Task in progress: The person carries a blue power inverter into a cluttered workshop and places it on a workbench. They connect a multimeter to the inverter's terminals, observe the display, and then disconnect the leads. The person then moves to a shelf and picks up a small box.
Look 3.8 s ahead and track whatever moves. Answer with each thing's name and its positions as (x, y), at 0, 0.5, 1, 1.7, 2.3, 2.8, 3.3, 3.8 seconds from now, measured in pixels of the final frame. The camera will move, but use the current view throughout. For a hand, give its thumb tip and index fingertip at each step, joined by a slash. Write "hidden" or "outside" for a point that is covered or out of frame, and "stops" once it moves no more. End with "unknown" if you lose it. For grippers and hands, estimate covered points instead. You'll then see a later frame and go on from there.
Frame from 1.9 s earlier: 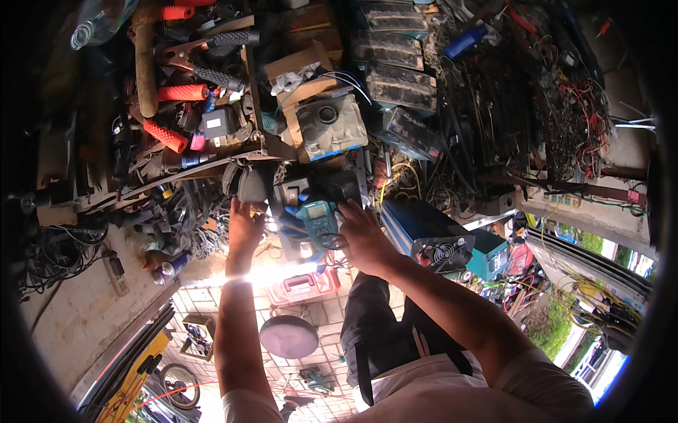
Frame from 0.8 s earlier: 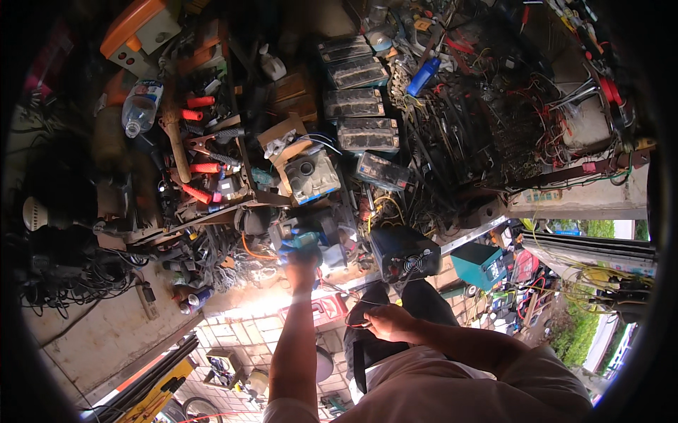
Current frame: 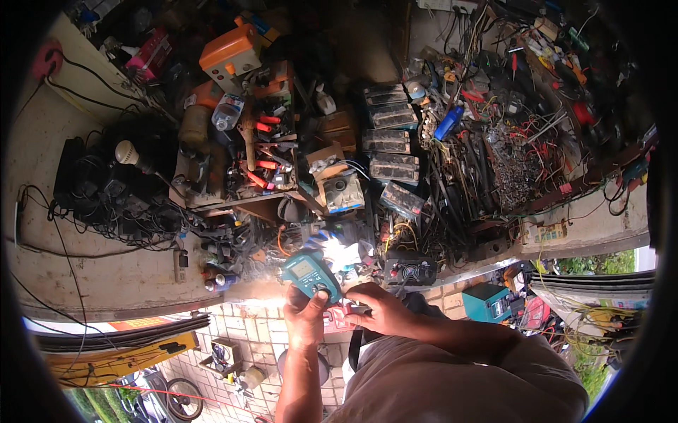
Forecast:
teal multimeter: (311, 278) (319, 317) (179, 344) (195, 370) (356, 337) (360, 330) (362, 322) (461, 292)
red and black test leads: (351, 307) (366, 326) (327, 315) (394, 287) (406, 311) (403, 318) (387, 293) (374, 335)
left hand: (325, 293)/(312, 273) (335, 328)/(317, 309) (186, 357)/(181, 338) (209, 385)/(176, 348) (347, 357)/(331, 326) (351, 350)/(336, 320) (369, 352)/(347, 299) (364, 290)/(385, 292)
right hand: (349, 317)/(350, 296) (376, 341)/(378, 331) (430, 311)/(432, 305) (484, 269)/(487, 257) (456, 316)/(453, 310) (448, 326)/(453, 319) (428, 332)/(411, 251) (473, 329)/(459, 270)

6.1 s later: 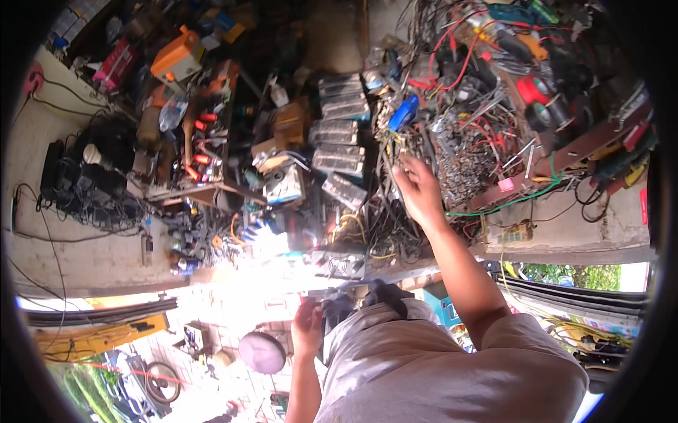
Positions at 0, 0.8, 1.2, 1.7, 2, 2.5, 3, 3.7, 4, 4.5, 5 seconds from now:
left hand: (319, 308)/(316, 301) (324, 284)/(322, 282) (324, 276)/(315, 269) (318, 279)/(312, 272) (308, 240)/(313, 244) stops
right hand: (394, 170)/(401, 159) (364, 251)/(369, 258) (366, 242)/(364, 253) stops

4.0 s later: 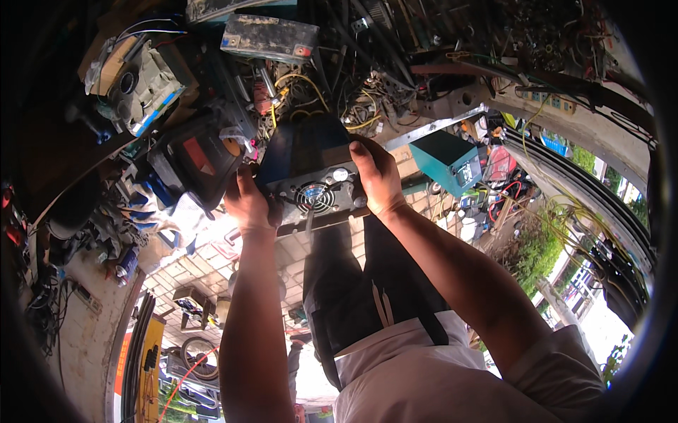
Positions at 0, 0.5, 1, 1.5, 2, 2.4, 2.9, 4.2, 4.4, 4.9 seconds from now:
blue power inverter: (309, 176) (308, 174) (310, 173) (309, 170) (324, 181) (326, 200) (333, 206) (348, 206) stops
left hand: (235, 166)/(251, 163) (234, 166)/(246, 164) (237, 163)/(253, 164) (239, 169)/(253, 170) (264, 202)/(283, 190) (301, 201)/(304, 204) (328, 244)/(319, 223) (304, 250)/(330, 215) stops
right hand: (353, 144)/(351, 141) (353, 143)/(350, 140) (353, 144)/(352, 141) (350, 145)/(348, 141) (373, 182)/(363, 168) (340, 181)/(343, 195) (359, 208)/(349, 192) (364, 182)/(353, 165) (363, 180)/(353, 166) (362, 178)/(356, 170)

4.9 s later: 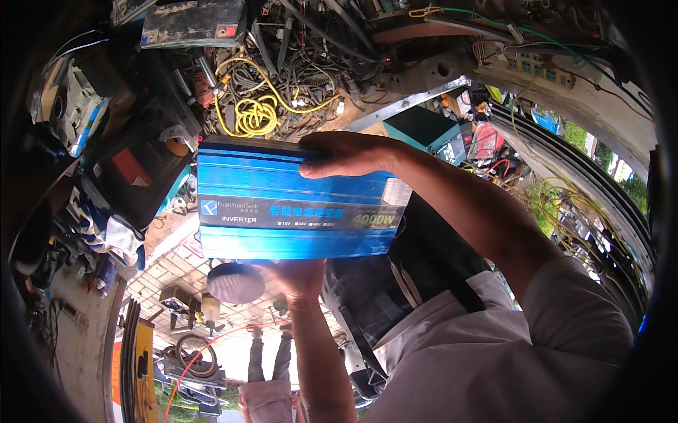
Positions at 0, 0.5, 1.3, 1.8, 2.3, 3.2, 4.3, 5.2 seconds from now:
blue power inverter: (300, 201) (298, 201) (294, 198) (336, 238) (335, 243) (355, 230) (352, 231) (305, 200)
left hand: (249, 263)/(285, 214) (250, 264)/(287, 215) (322, 258)/(295, 230) (321, 272)/(310, 239) (317, 261)/(312, 228) (327, 268)/(321, 235) (333, 273)/(325, 243) (303, 268)/(256, 225)
right hand: (301, 175)/(304, 162) (300, 176)/(305, 161) (328, 125)/(310, 159) (340, 128)/(317, 161) (335, 133)/(317, 168) (347, 123)/(324, 157) (342, 122)/(323, 152) (328, 171)/(312, 169)

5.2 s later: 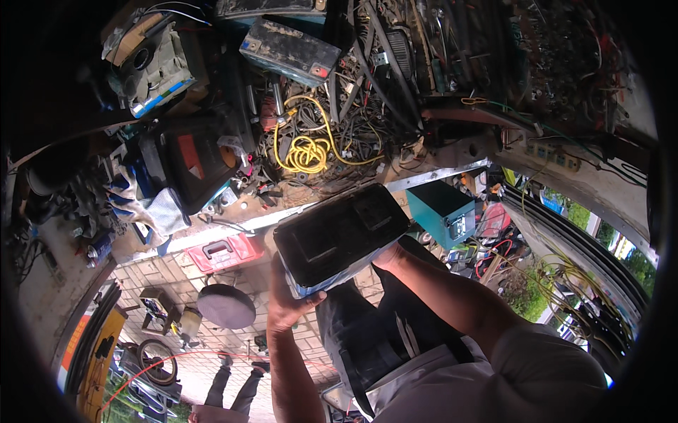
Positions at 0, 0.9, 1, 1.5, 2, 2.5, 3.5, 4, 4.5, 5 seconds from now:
blue power inverter: (339, 239) (330, 279) (330, 280) (329, 280) (331, 245) (297, 223) (279, 175) stops
left hand: (328, 297)/(289, 250) (286, 316)/(281, 285) (283, 321)/(279, 284) (276, 322)/(277, 280) (309, 291)/(276, 245) (313, 209)/(286, 180) (281, 308)/(271, 301) (390, 347)/(386, 341) (394, 343)/(389, 338) (323, 344)/(311, 335)
right hand: (365, 219)/(351, 214) (358, 245)/(353, 239) (361, 241)/(353, 238) (369, 236)/(354, 233) (362, 235)/(341, 230) (338, 218)/(319, 216) (331, 232)/(343, 235) (375, 218)/(379, 211) (395, 217)/(397, 206) (417, 275)/(421, 264)

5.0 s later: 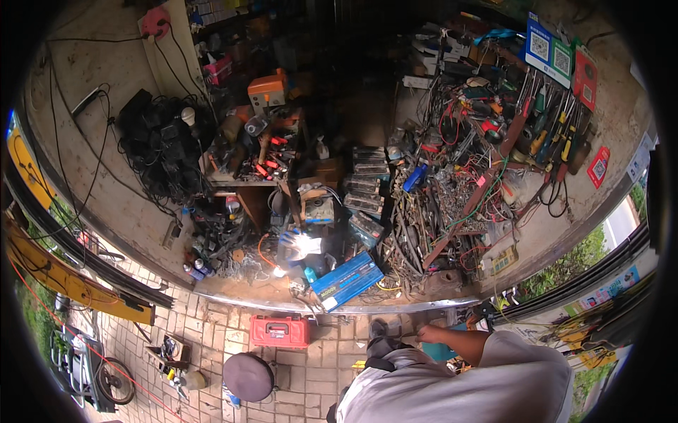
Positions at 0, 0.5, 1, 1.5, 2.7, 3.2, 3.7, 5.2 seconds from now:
left hand: (329, 401)/(320, 400) (293, 370)/(286, 371) (268, 356)/(271, 358) (322, 249)/(318, 246) (330, 233)/(321, 217) (300, 235)/(303, 237) (285, 91)/(268, 91) (299, 112)/(277, 113)
right hand: (415, 343)/(419, 341) (406, 314)/(409, 312) (437, 347)/(439, 344) (446, 285)/(445, 288) (389, 246)/(394, 240) (430, 220)/(434, 225) (418, 163)/(424, 167) (373, 56)/(375, 59)

